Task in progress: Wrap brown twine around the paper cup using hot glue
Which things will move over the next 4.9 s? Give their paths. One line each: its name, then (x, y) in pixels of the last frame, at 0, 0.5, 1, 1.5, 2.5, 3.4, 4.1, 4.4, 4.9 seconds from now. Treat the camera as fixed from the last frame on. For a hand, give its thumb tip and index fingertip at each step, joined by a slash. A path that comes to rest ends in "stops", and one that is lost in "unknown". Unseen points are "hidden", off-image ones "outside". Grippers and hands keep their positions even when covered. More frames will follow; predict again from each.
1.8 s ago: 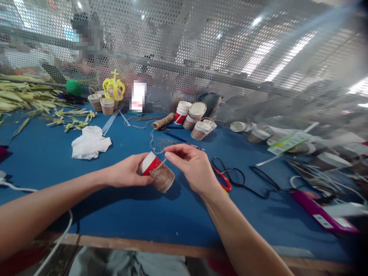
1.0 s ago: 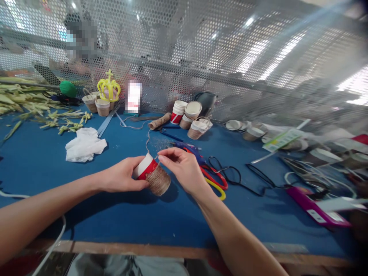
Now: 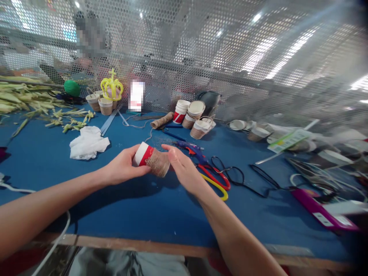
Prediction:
red and white paper cup with twine wrapping: (152, 159) (153, 155) (151, 158) (150, 159) (160, 189) (168, 193) (153, 168) (153, 168) (149, 160)
blue hot glue gun: (193, 150) (193, 150) (193, 150) (193, 150) (193, 150) (193, 150) (192, 148) (193, 138) (188, 153)
brown twine strand: (151, 138) (150, 135) (148, 135) (149, 135) (147, 151) (148, 154) (148, 141) stops
left hand: (153, 168)/(152, 156) (149, 155)/(151, 150) (150, 159)/(152, 152) (148, 161)/(151, 156) (149, 194)/(151, 191) (157, 199)/(161, 194) (149, 172)/(152, 168) (149, 172)/(152, 168) (148, 165)/(151, 161)
right hand: (167, 149)/(160, 146) (155, 167)/(158, 146) (157, 170)/(154, 151) (158, 171)/(153, 154) (174, 153)/(145, 158) (171, 147)/(144, 165) (194, 156)/(195, 158) (197, 149)/(197, 145) (179, 164)/(174, 165)

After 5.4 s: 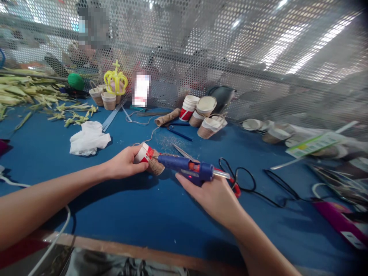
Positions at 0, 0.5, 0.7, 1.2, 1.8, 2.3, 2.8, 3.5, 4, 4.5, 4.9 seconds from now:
blue hot glue gun: (189, 168) (187, 170) (189, 169) (191, 167) (193, 164) (193, 169) (189, 174) (193, 163) (193, 166) (186, 177) (194, 167)
left hand: (150, 165)/(155, 161) (151, 165)/(158, 161) (150, 166)/(157, 162) (148, 168)/(151, 168) (146, 171)/(146, 170) (146, 170)/(149, 168) (147, 170)/(155, 168) (146, 171)/(144, 173) (146, 171)/(148, 170) (148, 169)/(157, 169) (146, 172)/(145, 172)
right hand: (180, 179)/(176, 174) (179, 173)/(177, 176) (183, 175)/(179, 176) (184, 176)/(180, 175) (183, 171)/(184, 173) (183, 177)/(181, 179) (183, 175)/(182, 181) (185, 170)/(181, 171) (184, 173)/(183, 177) (181, 180)/(183, 185) (188, 176)/(182, 173)

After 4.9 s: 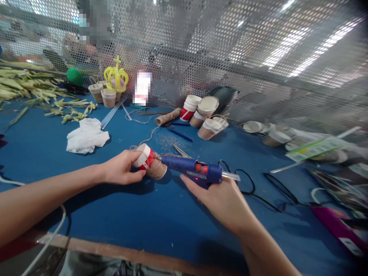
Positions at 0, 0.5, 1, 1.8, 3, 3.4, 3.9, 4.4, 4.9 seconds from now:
red and white paper cup with twine wrapping: (151, 163) (151, 163) (149, 159) (152, 164) (156, 174) (159, 190) (158, 185) (158, 183) (157, 182)
blue hot glue gun: (194, 169) (191, 162) (187, 174) (190, 160) hidden (207, 153) stops
brown twine strand: (149, 139) (149, 139) (149, 139) (149, 139) (149, 139) (153, 157) (158, 158) (167, 166) (169, 168)
left hand: (144, 172)/(144, 172) (145, 172)/(143, 174) (147, 168)/(154, 164) (145, 172)/(141, 175) (147, 182)/(144, 182) (146, 198)/(147, 201) (147, 193)/(148, 190) (150, 188)/(153, 183) (150, 187)/(155, 181)
right hand: (187, 177)/(181, 174) (181, 169)/(182, 171) (180, 179)/(176, 180) (180, 166)/(184, 176) (176, 146)/(171, 151) (147, 150)/(153, 172) (158, 160)/(159, 164) (169, 158)/(170, 162) (172, 161)/(172, 166)

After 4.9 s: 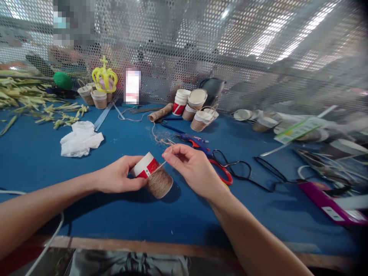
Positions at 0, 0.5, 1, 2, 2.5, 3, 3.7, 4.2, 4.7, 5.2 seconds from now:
red and white paper cup with twine wrapping: (154, 176) (154, 178) (154, 179) (150, 161) (147, 155) (146, 158) (146, 159) (154, 180) (157, 189) (156, 180)
brown twine strand: (164, 161) (162, 162) (162, 161) (153, 137) (151, 135) (149, 135) (148, 134) (145, 144) (119, 137) (133, 133)
left hand: (146, 182)/(151, 176) (145, 184)/(146, 181) (145, 186)/(145, 183) (145, 168)/(149, 159) (148, 164)/(149, 156) (144, 162)/(149, 155) (143, 162)/(147, 155) (147, 189)/(149, 186) (150, 196)/(149, 193) (155, 188)/(154, 180)
right hand: (165, 154)/(166, 159) (161, 155)/(163, 160) (160, 156)/(162, 162) (162, 149)/(154, 154) (150, 166)/(153, 149) (151, 170)/(152, 152) (148, 171)/(150, 154) (155, 145)/(147, 144) (119, 133)/(117, 133) (148, 132)/(150, 133)

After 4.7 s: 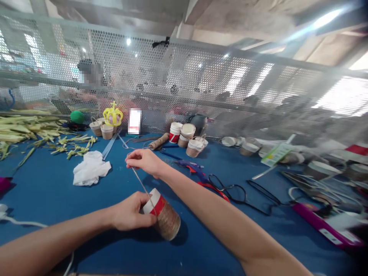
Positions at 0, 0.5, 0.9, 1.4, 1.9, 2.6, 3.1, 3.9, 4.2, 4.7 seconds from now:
red and white paper cup with twine wrapping: (163, 215) (161, 205) (159, 200) (156, 195) (154, 190) stops
blue hot glue gun: (194, 168) (194, 168) (192, 167) (196, 155) (190, 181) (187, 190) (186, 195) (189, 191) (188, 193) (189, 190)
brown twine strand: (132, 166) (140, 162) stops
left hand: (157, 222)/(156, 220) (161, 213)/(159, 206) (157, 208)/(160, 202) (154, 203)/(156, 198) (153, 202)/(157, 193) (153, 201)/(157, 193) (152, 200)/(157, 193) (154, 204)/(154, 196) stops
right hand: (126, 161)/(125, 162) (149, 160)/(151, 160) (193, 168)/(193, 165) (194, 164)/(194, 163) (182, 192)/(189, 199) (183, 198)/(182, 201) (183, 201)/(183, 204) (184, 199)/(189, 206) (185, 198)/(190, 207) (184, 199)/(195, 212)

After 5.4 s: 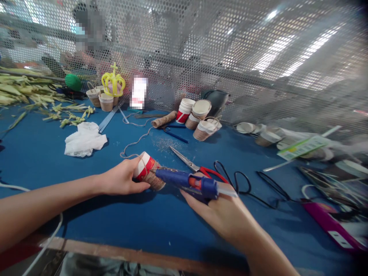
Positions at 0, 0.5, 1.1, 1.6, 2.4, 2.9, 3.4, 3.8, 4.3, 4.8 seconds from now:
blue hot glue gun: (190, 182) (194, 176) (194, 174) (195, 173) (195, 173) (189, 183) (194, 171) (190, 167) (193, 171) (193, 171)
left hand: (150, 185)/(154, 172) (150, 185)/(150, 173) (149, 185)/(150, 178) (148, 186)/(149, 178) (149, 187)/(150, 178) (148, 185)/(155, 177) (150, 186)/(150, 177) stops
right hand: (186, 186)/(187, 194) (187, 180)/(193, 192) (185, 183)/(199, 198) (185, 182)/(196, 195) (185, 183)/(201, 201) (183, 189)/(188, 197) (186, 179)/(197, 191) (181, 176)/(192, 189) (183, 179)/(192, 193) (183, 182)/(192, 192)

